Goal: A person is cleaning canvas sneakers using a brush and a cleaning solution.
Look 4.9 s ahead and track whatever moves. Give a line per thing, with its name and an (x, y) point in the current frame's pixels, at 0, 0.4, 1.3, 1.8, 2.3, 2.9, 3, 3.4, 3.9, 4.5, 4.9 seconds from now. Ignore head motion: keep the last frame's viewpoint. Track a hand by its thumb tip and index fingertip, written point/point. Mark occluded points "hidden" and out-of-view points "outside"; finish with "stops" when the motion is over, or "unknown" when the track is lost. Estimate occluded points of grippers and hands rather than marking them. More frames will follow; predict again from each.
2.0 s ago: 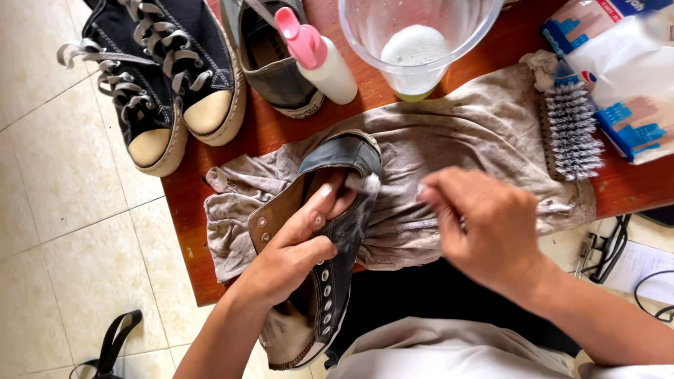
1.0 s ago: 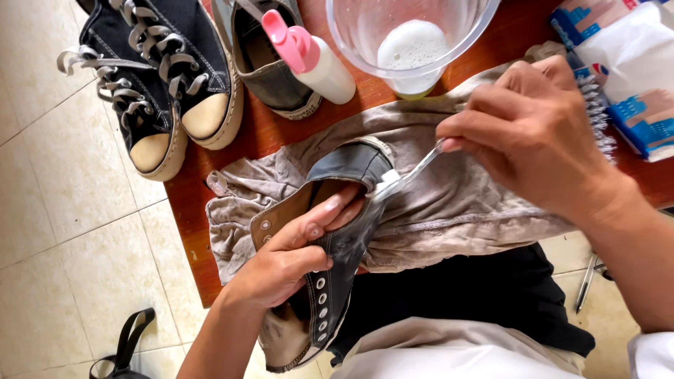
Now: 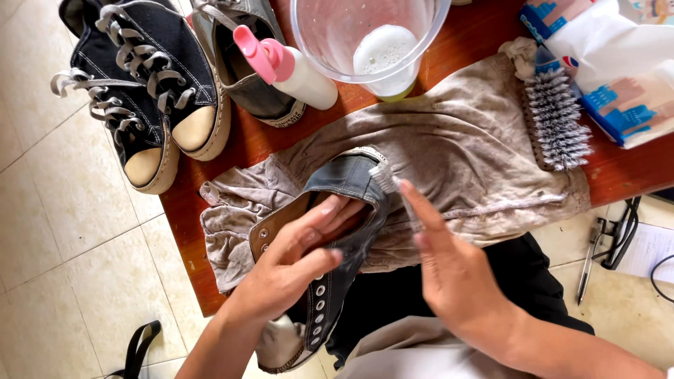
unlaced dark gray canvas sneaker: (321, 258) (327, 261) (304, 255) (305, 258) (304, 257) (303, 258) (305, 259) (304, 259) (301, 264) (296, 271) (298, 269)
clear-handled toothbrush: (409, 211) (392, 214) (357, 199) (361, 172) (360, 174) (351, 213) (358, 209) (358, 177) (363, 215) (359, 188) (359, 201)
left hand: (335, 256)/(345, 199) (357, 189)/(323, 232) (304, 193)/(287, 235) (307, 206)/(272, 247) (310, 200)/(288, 233) (312, 193)/(288, 225) (312, 192)/(288, 221) (314, 188)/(276, 223) (313, 186)/(285, 219) (319, 192)/(311, 225) (314, 187)/(290, 220)
right hand: (418, 250)/(411, 198) (406, 248)/(403, 198) (393, 242)/(362, 183) (387, 232)/(357, 174) (388, 234)/(356, 170) (382, 245)/(358, 187) (380, 244)/(360, 187) (384, 235)/(361, 170) (385, 256)/(368, 190) (389, 233)/(364, 168) (389, 247)/(363, 181)

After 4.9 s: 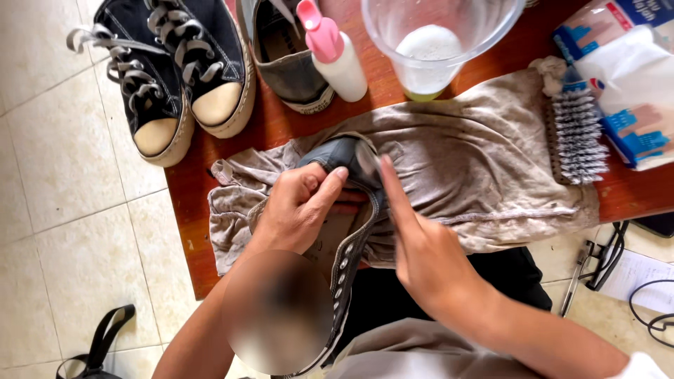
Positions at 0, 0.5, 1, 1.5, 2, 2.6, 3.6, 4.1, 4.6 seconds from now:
unlaced dark gray canvas sneaker: (321, 251) (326, 253) (321, 253) (324, 250) (320, 248) (321, 250) (303, 263) (295, 265) (296, 264)
clear-handled toothbrush: (383, 192) (381, 179) (399, 196) (399, 223) (392, 200) (378, 218) (359, 215) (360, 218) (356, 248)
left hand: (346, 171)/(318, 201) (342, 168)/(307, 199) (344, 172)/(314, 198) (351, 203)/(349, 202) (356, 214)/(352, 197) (343, 212)/(343, 182) (272, 269)/(309, 199) (270, 267)/(318, 199) (270, 264)/(322, 196)
right hand: (407, 241)/(392, 172) (404, 235)/(392, 163) (403, 237)/(403, 175) (402, 253)/(404, 190) (398, 237)/(398, 173) (386, 251)/(381, 196) (343, 244)/(377, 227) (346, 244)/(380, 229) (349, 254)/(381, 238)

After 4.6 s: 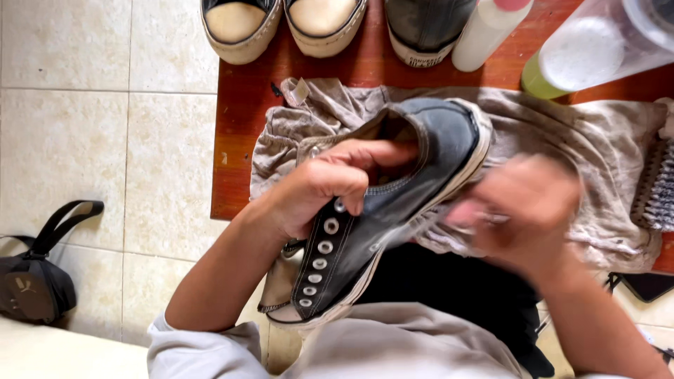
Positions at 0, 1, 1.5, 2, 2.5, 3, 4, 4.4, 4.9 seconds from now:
unlaced dark gray canvas sneaker: (374, 211) (386, 221) (386, 216) (398, 217) (399, 218) (381, 212) (369, 231) (369, 228) (403, 224)
clear-handled toothbrush: (442, 216) (460, 204) (484, 189) (494, 190) (506, 168) (474, 187) (480, 208) (486, 238) outside
left hand: (356, 200)/(419, 151) (370, 230)/(417, 205) (385, 218)/(434, 180) (392, 223)/(445, 186) (395, 226)/(444, 192) (406, 190)/(439, 134) (401, 224)/(425, 137) (449, 231)/(434, 206) (404, 162)/(393, 164)
right hand: (442, 218)/(466, 215) (500, 200)/(511, 229) (520, 176)/(511, 226) (526, 184)/(502, 210) (520, 182)/(505, 220) (488, 203)/(494, 233) (483, 234)/(479, 262) (447, 285)/(450, 239) (662, 221)/(631, 218)

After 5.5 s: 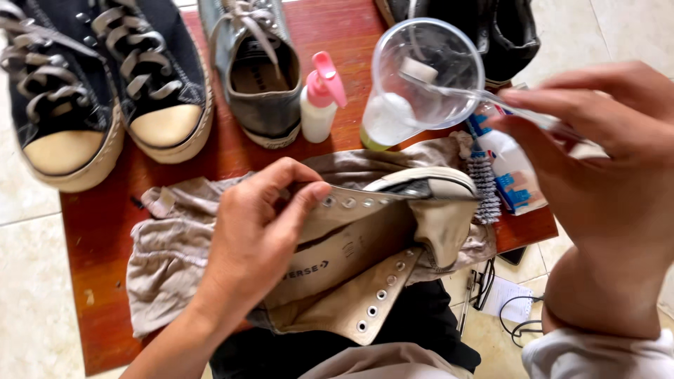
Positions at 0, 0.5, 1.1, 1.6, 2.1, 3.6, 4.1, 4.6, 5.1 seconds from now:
unlaced dark gray canvas sneaker: (353, 244) (334, 229) (312, 239) (301, 249) (304, 239) (295, 248) (295, 247) (316, 243) (307, 256)
clear-handled toothbrush: (484, 98) (410, 90) stops
wooden scrub brush: (483, 187) (479, 185) (569, 201) (309, 216) (305, 197) (317, 215) (317, 254) (287, 250) (306, 274)
left hand: (325, 190)/(320, 202) (296, 184)/(304, 192) (285, 176)/(287, 203) (277, 173)/(292, 198) (275, 172)/(304, 179) (276, 184)/(303, 197) (296, 352)/(183, 240) (298, 315)/(225, 254) (278, 316)/(218, 265)
right hand: (500, 110)/(524, 88) (460, 198)/(476, 162) (539, 211)/(541, 164) (296, 217)/(263, 197) (286, 207)/(268, 199) (289, 238)/(278, 239) (290, 255)/(276, 236) (237, 297)/(241, 281) (266, 295)/(262, 270)

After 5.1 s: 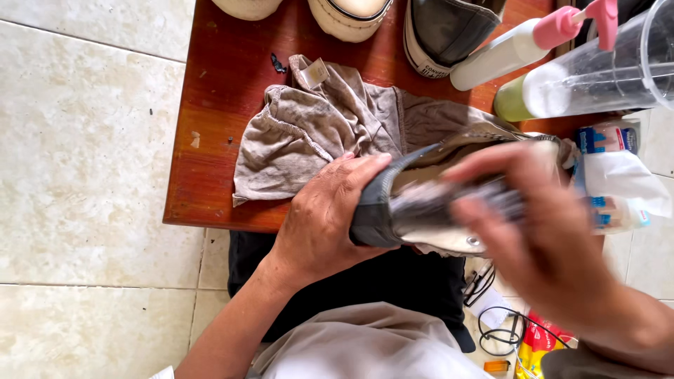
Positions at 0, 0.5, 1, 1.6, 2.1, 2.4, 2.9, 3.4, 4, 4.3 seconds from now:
unlaced dark gray canvas sneaker: (453, 189) (470, 178) (472, 183) (495, 205) (515, 215) (516, 221) (520, 213) (517, 205) (473, 188) (458, 186)
wooden scrub brush: (458, 205) (424, 203) (490, 212) (454, 273) (462, 287) (462, 283) (462, 277) (486, 214) (448, 193) (484, 188)
left hand: (405, 235)/(383, 160) (406, 232)/(388, 163) (405, 231)/(392, 167) (406, 235)/(417, 213) (426, 238)/(444, 233) (435, 248)/(451, 242) (433, 232)/(439, 198) (461, 267)/(448, 195) (412, 222)/(404, 157) (402, 215)/(397, 153)
right hand: (454, 205)/(452, 179) (435, 208)/(444, 183) (465, 239)/(477, 203) (439, 298)/(414, 273) (472, 302)/(446, 283) (493, 299)/(486, 294) (499, 302)/(482, 283) (490, 214)/(511, 172) (475, 203)/(466, 203) (498, 198)/(498, 203)

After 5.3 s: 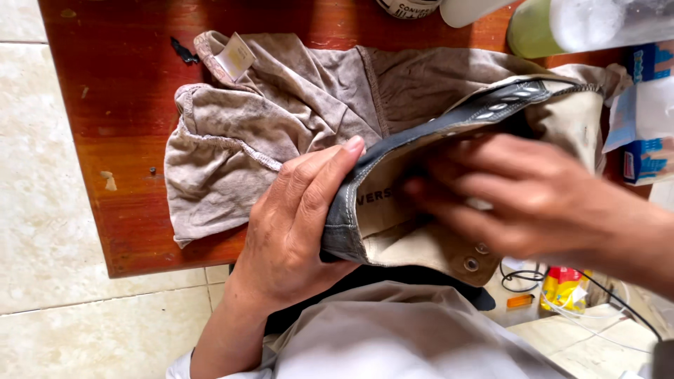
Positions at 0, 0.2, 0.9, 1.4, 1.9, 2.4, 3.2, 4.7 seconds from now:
unlaced dark gray canvas sneaker: (453, 174) (467, 164) (478, 166) (474, 163) (471, 165) (468, 178) (490, 176) (550, 180)
wooden scrub brush: (432, 177) (373, 197) hidden hidden (368, 200) (420, 197) (442, 173) (620, 239)
left hand: (370, 226)/(350, 153) (357, 228)/(343, 155) (347, 225)/(351, 161) (340, 231)/(347, 164) (337, 231)/(340, 158) (345, 240)/(341, 159) (379, 250)/(358, 168) (520, 228)/(491, 213)
right hand: (430, 210)/(401, 185) (393, 221)/(389, 211) (382, 234)/(377, 222) (372, 225)/(382, 219) (388, 233)/(398, 221) (435, 237)/(410, 219) (454, 189)/(444, 184) (631, 260)/outside

